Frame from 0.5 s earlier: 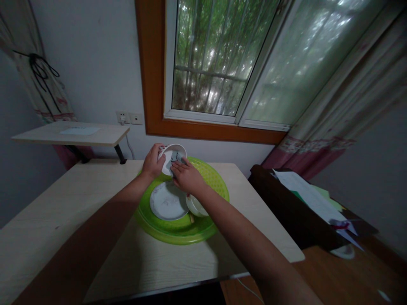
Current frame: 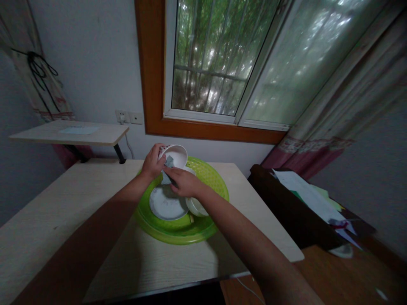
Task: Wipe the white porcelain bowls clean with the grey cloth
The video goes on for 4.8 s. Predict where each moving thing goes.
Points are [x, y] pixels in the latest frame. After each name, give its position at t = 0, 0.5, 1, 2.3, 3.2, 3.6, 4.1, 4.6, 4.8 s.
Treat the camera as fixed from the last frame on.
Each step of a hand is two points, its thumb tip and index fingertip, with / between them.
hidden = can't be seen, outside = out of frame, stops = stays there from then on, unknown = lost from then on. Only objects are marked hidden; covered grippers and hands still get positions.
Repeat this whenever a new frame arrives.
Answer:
grey cloth: [169, 162] [176, 157] [169, 161] [179, 157] [178, 158] [169, 164] [177, 160] [171, 164] [177, 159]
right hand: [172, 185]/[162, 168] [175, 175]/[169, 165] [172, 180]/[163, 168] [182, 169]/[179, 168] [171, 173]/[176, 169] [169, 179]/[165, 171] [169, 179]/[172, 171] [167, 183]/[166, 170] [171, 181]/[171, 169]

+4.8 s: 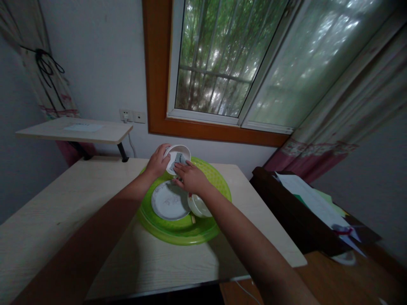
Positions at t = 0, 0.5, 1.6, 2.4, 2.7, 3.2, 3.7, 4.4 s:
right hand: [174, 181]/[173, 169] [173, 182]/[170, 170] [185, 168]/[182, 166] [172, 183]/[168, 173] [171, 179]/[169, 170] [174, 174]/[175, 166] [171, 184]/[167, 171] [177, 175]/[175, 170]

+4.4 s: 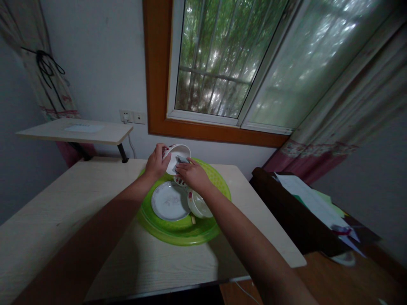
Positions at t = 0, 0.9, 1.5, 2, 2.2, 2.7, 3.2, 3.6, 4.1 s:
grey cloth: [182, 159] [176, 163] [182, 159] [173, 165] [177, 163] [179, 161] [180, 162] [184, 158] [184, 157]
right hand: [177, 176]/[175, 171] [172, 181]/[170, 173] [176, 173]/[176, 170] [170, 185]/[167, 172] [172, 181]/[170, 171] [173, 182]/[171, 169] [178, 176]/[172, 170] [183, 171]/[181, 169] [184, 170]/[181, 167]

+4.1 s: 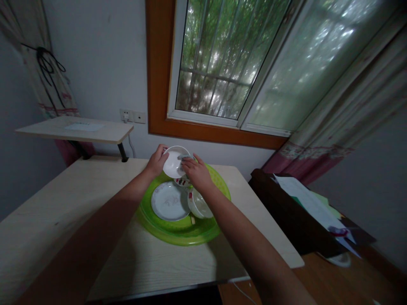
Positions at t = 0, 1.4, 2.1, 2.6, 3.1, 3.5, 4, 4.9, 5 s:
grey cloth: [184, 158] [180, 161] [179, 163] [179, 165] [179, 165] [178, 165] [172, 166] [185, 158] [185, 158]
right hand: [184, 170]/[180, 167] [174, 180]/[172, 172] [176, 178]/[174, 174] [173, 178]/[176, 176] [174, 178]/[178, 178] [175, 177]/[177, 178] [168, 190]/[165, 170] [183, 170]/[181, 168] [185, 169]/[183, 167]

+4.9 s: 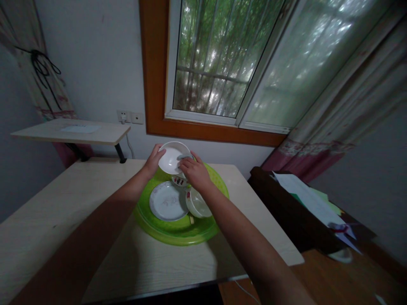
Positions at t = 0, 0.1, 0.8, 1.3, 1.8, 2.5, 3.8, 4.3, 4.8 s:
white porcelain bowl with red pattern: [174, 158] [174, 158] [174, 158] [172, 155] [170, 154] [177, 162] [181, 159] [183, 159] [179, 158]
grey cloth: [182, 158] [183, 158] [172, 166] [178, 162] [185, 168] [189, 172] stops
left hand: [165, 150]/[165, 148] [164, 150]/[166, 149] [164, 154]/[163, 148] [162, 151]/[160, 146] [160, 155]/[158, 145] [166, 162]/[172, 152] [169, 164]/[175, 150] [170, 162]/[176, 150] [168, 160]/[174, 150]
right hand: [181, 170]/[179, 168] [182, 168]/[180, 167] [173, 177]/[167, 171] [172, 178]/[169, 168] [193, 160]/[188, 154] [191, 157]/[187, 154] [194, 165]/[190, 152] [195, 163]/[189, 154] [191, 166]/[186, 153]

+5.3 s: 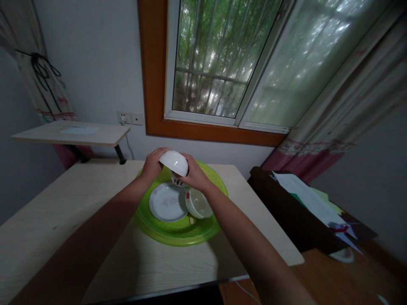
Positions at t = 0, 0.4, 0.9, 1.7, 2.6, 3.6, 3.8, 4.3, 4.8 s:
grey cloth: [187, 174] [188, 174] [189, 174] hidden hidden [192, 167] [192, 167] [190, 168] [181, 156]
left hand: [167, 159]/[172, 153] [169, 159]/[173, 155] [171, 159]/[174, 154] [173, 160]/[174, 150] [178, 164]/[172, 151] [173, 162]/[169, 150] [174, 162]/[170, 150] [172, 161]/[168, 149] [171, 159]/[166, 148]
right hand: [176, 177]/[179, 155] [181, 167]/[181, 153] [188, 159]/[178, 159] [192, 156]/[190, 154] [187, 160]/[192, 151] [193, 157]/[198, 155] [191, 157]/[193, 157] [190, 157]/[190, 158] [182, 166]/[180, 151]

